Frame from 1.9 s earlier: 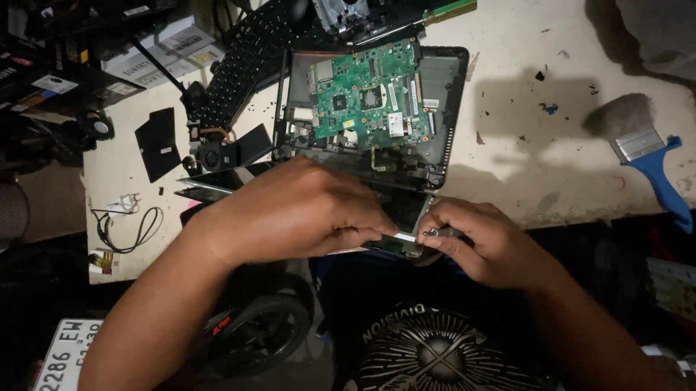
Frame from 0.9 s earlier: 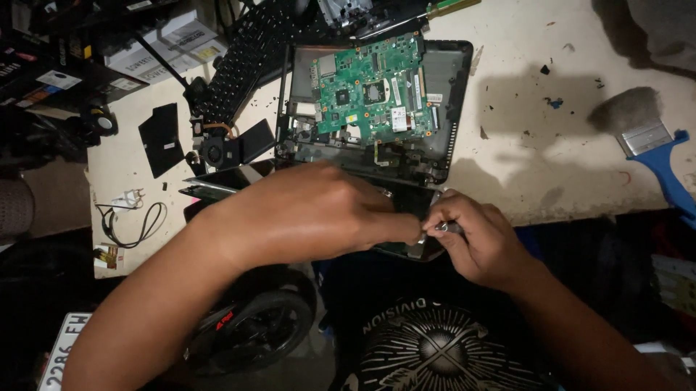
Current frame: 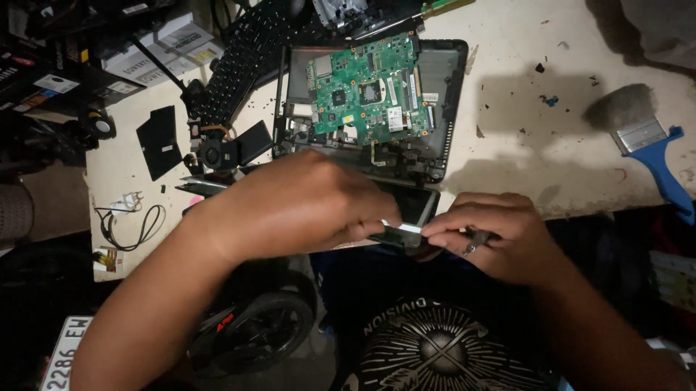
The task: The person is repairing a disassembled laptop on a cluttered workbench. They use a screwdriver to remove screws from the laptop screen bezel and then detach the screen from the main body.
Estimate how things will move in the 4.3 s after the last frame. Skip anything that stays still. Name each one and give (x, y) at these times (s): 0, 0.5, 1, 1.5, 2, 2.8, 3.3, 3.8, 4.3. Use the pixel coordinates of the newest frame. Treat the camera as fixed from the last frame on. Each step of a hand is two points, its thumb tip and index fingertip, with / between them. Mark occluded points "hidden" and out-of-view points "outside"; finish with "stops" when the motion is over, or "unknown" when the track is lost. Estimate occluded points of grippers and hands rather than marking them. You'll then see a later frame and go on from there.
silver precision screwdriver: (476, 240) (463, 235) (457, 240) (444, 245) (447, 247) (448, 256) (444, 264) (470, 245) (467, 247)
left hand: (374, 223)/(382, 225) (379, 223)/(390, 219) (377, 222)/(392, 218) (375, 216)/(388, 212) (371, 213)/(382, 211) (367, 213)/(382, 211) (373, 215)/(387, 211) (371, 220)/(384, 217) (365, 208)/(381, 207)
right hand: (430, 244)/(425, 229) (430, 236)/(420, 235) (429, 236)/(411, 235) (439, 228)/(423, 233) (439, 221)/(420, 230) (446, 222)/(426, 230) (426, 226)/(426, 225) (420, 242)/(409, 236) (421, 233)/(412, 225)

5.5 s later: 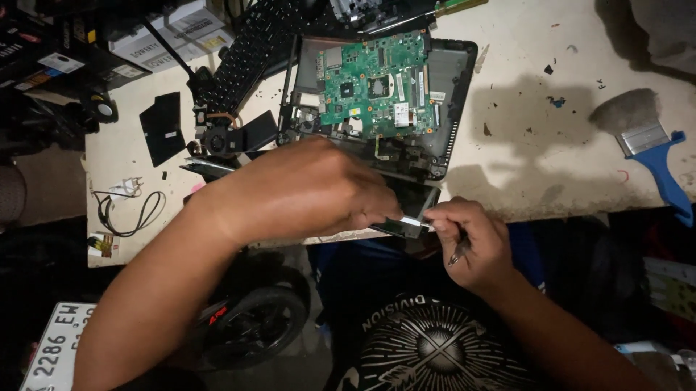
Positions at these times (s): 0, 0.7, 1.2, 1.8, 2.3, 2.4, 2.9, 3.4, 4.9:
silver precision screwdriver: (460, 248) (453, 250) (454, 248) (483, 233) (466, 237) (466, 237) (462, 235) (476, 241) (474, 241)
laptop screen panel: (406, 199) (406, 197) (407, 198) (410, 198) (414, 198) (413, 199) (409, 199) (399, 210) (387, 217)
left hand: (385, 216)/(379, 221) (381, 225)/(429, 230) (376, 221)/(424, 233) (374, 213)/(423, 233) (375, 216)/(426, 230) (380, 220)/(425, 231) (381, 221)/(423, 234) (370, 205)/(418, 204) (368, 215)/(406, 207)
right hand: (440, 222)/(432, 212) (439, 224)/(435, 214) (438, 221)/(431, 212) (485, 250)/(489, 224) (480, 254)/(472, 228) (480, 253)/(473, 229) (483, 256)/(474, 228) (480, 257)/(473, 238) (468, 261)/(480, 244)

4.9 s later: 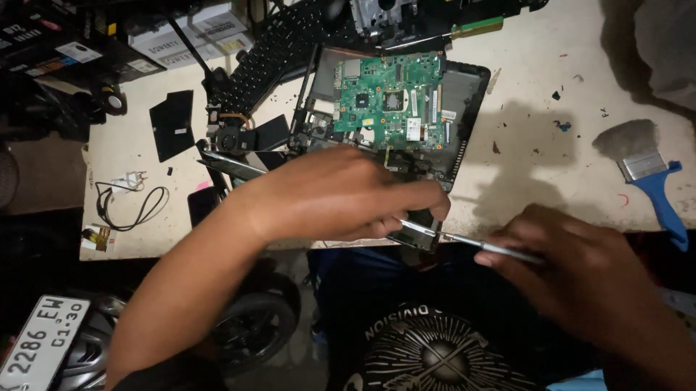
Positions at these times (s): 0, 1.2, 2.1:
silver precision screwdriver: (492, 248) (475, 244) (474, 244)
right hand: (485, 266)/(498, 250) (477, 270)/(472, 238) (480, 262)/(474, 240)

